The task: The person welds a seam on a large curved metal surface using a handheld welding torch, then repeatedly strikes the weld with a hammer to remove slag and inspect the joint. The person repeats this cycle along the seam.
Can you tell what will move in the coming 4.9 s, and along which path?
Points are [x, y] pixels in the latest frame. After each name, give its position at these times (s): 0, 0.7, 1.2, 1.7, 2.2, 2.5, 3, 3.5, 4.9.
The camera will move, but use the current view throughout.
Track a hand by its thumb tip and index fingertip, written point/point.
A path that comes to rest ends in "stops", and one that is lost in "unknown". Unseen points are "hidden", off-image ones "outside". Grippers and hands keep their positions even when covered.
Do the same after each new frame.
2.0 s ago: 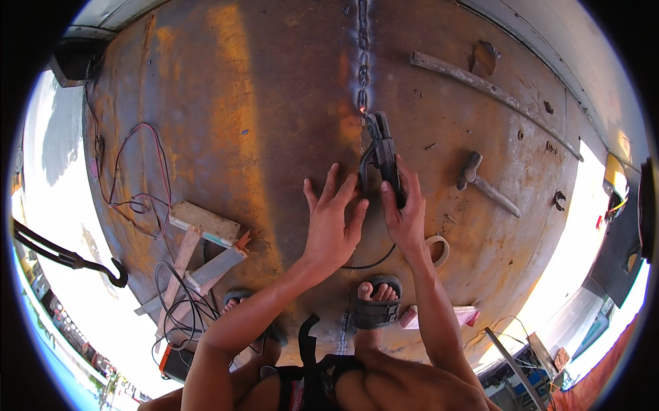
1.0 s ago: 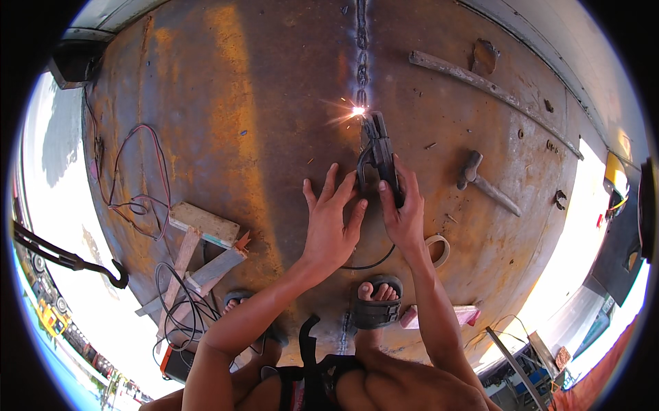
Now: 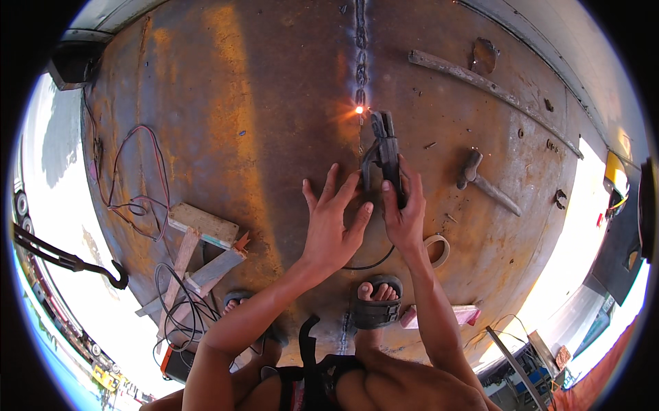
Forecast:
black welding electrode holder: [386, 154] [381, 152] [380, 151] [380, 153] [384, 157] [406, 181] [391, 186] [381, 147] [405, 156]
left hand: [369, 206]/[353, 172] [366, 205]/[350, 171] [365, 205]/[350, 170] [366, 204]/[349, 170] [371, 207]/[353, 171] [386, 226]/[377, 194] [386, 228]/[377, 207] [371, 188]/[364, 165] [389, 197]/[379, 176]
right hand: [386, 183]/[399, 157] [382, 181]/[394, 155] [381, 181]/[393, 155] [381, 181]/[393, 154] [384, 183]/[395, 158] [410, 200]/[416, 177] [396, 210]/[401, 186] [390, 174]/[390, 153] [408, 179]/[406, 155]

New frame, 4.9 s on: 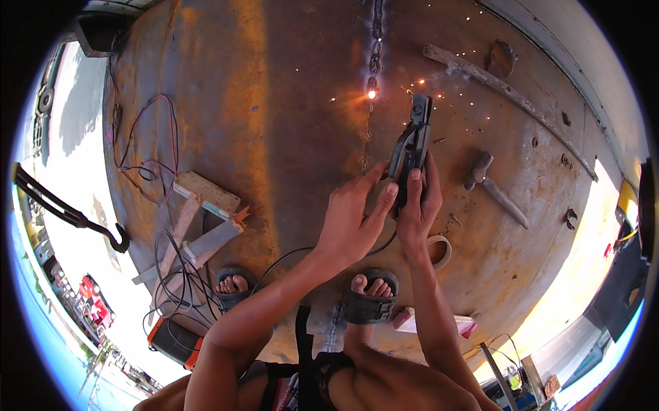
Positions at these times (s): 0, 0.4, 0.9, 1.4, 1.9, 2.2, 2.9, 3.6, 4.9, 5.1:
black welding electrode holder: [412, 147] [401, 179] [392, 160] [384, 146] [383, 145] [383, 143] [389, 145] [394, 146] [380, 145] [381, 144]
left hand: [391, 183]/[384, 163] [393, 208]/[390, 200] [375, 191]/[370, 171] [362, 178]/[361, 165] [359, 175]/[358, 165] [357, 172]/[355, 162] [360, 169]/[358, 160] [369, 176]/[361, 163] [355, 172]/[354, 164] [356, 173]/[355, 165]
right hand: [413, 170]/[414, 147] [407, 198]/[406, 176] [382, 187]/[401, 160] [369, 174]/[399, 144] [367, 171]/[398, 141] [368, 169]/[400, 138] unknown

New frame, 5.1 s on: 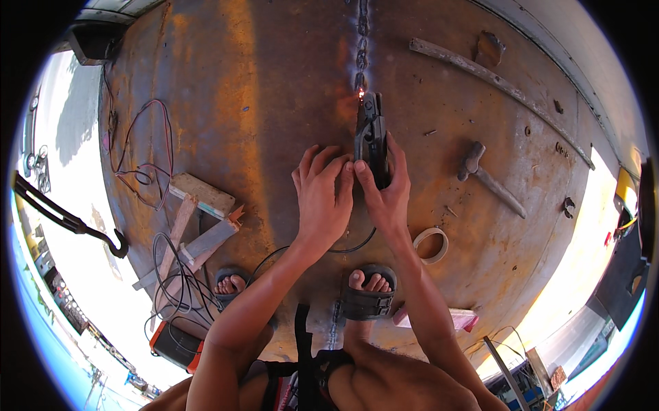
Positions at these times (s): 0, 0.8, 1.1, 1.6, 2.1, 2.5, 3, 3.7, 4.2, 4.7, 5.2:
black welding electrode holder: [372, 139] [372, 139] [372, 140] [371, 140] [372, 141] [406, 143] [380, 193] [288, 227] [326, 208] [302, 213] [313, 219]
left hand: [348, 167]/[347, 160] [349, 167]/[347, 157] [349, 167]/[345, 157] [348, 168]/[346, 158] [348, 168]/[346, 158] [360, 173]/[355, 162] [375, 201]/[369, 196] [308, 216]/[298, 216] [320, 211]/[307, 203] [313, 238]/[295, 211] [329, 245]/[310, 213]
right hand: [357, 163]/[387, 135] [357, 162]/[385, 134] [357, 162]/[385, 135] [356, 163]/[384, 135] [356, 162]/[384, 135] [391, 170]/[414, 144] [362, 231]/[397, 193] [330, 313]/[330, 283] [322, 319]/[322, 295] [387, 318]/[394, 300] [470, 310]/[464, 308]

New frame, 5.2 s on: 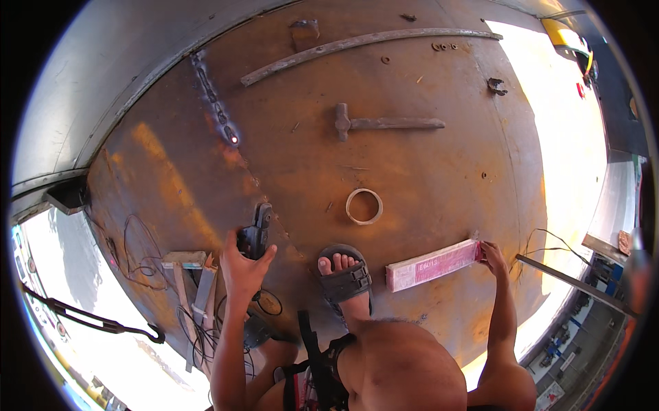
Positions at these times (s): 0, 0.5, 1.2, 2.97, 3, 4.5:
black welding electrode holder: [255, 233] [264, 227] [268, 225] [244, 245] [243, 246] [283, 236]
long thin welding rod: hidden hidden [490, 239] [247, 146] [237, 138] [180, 211]
left hand: [276, 246]/[253, 231] [280, 241]/[254, 227] [282, 238]/[256, 223] [266, 246]/[244, 244] [264, 246]/[242, 242] [171, 215]/[175, 205]
right hand: [486, 243]/[479, 245] [471, 256]/[473, 258] [517, 222]/[514, 225] [271, 222]/[262, 194] [273, 245]/[263, 210] [280, 259]/[281, 221]

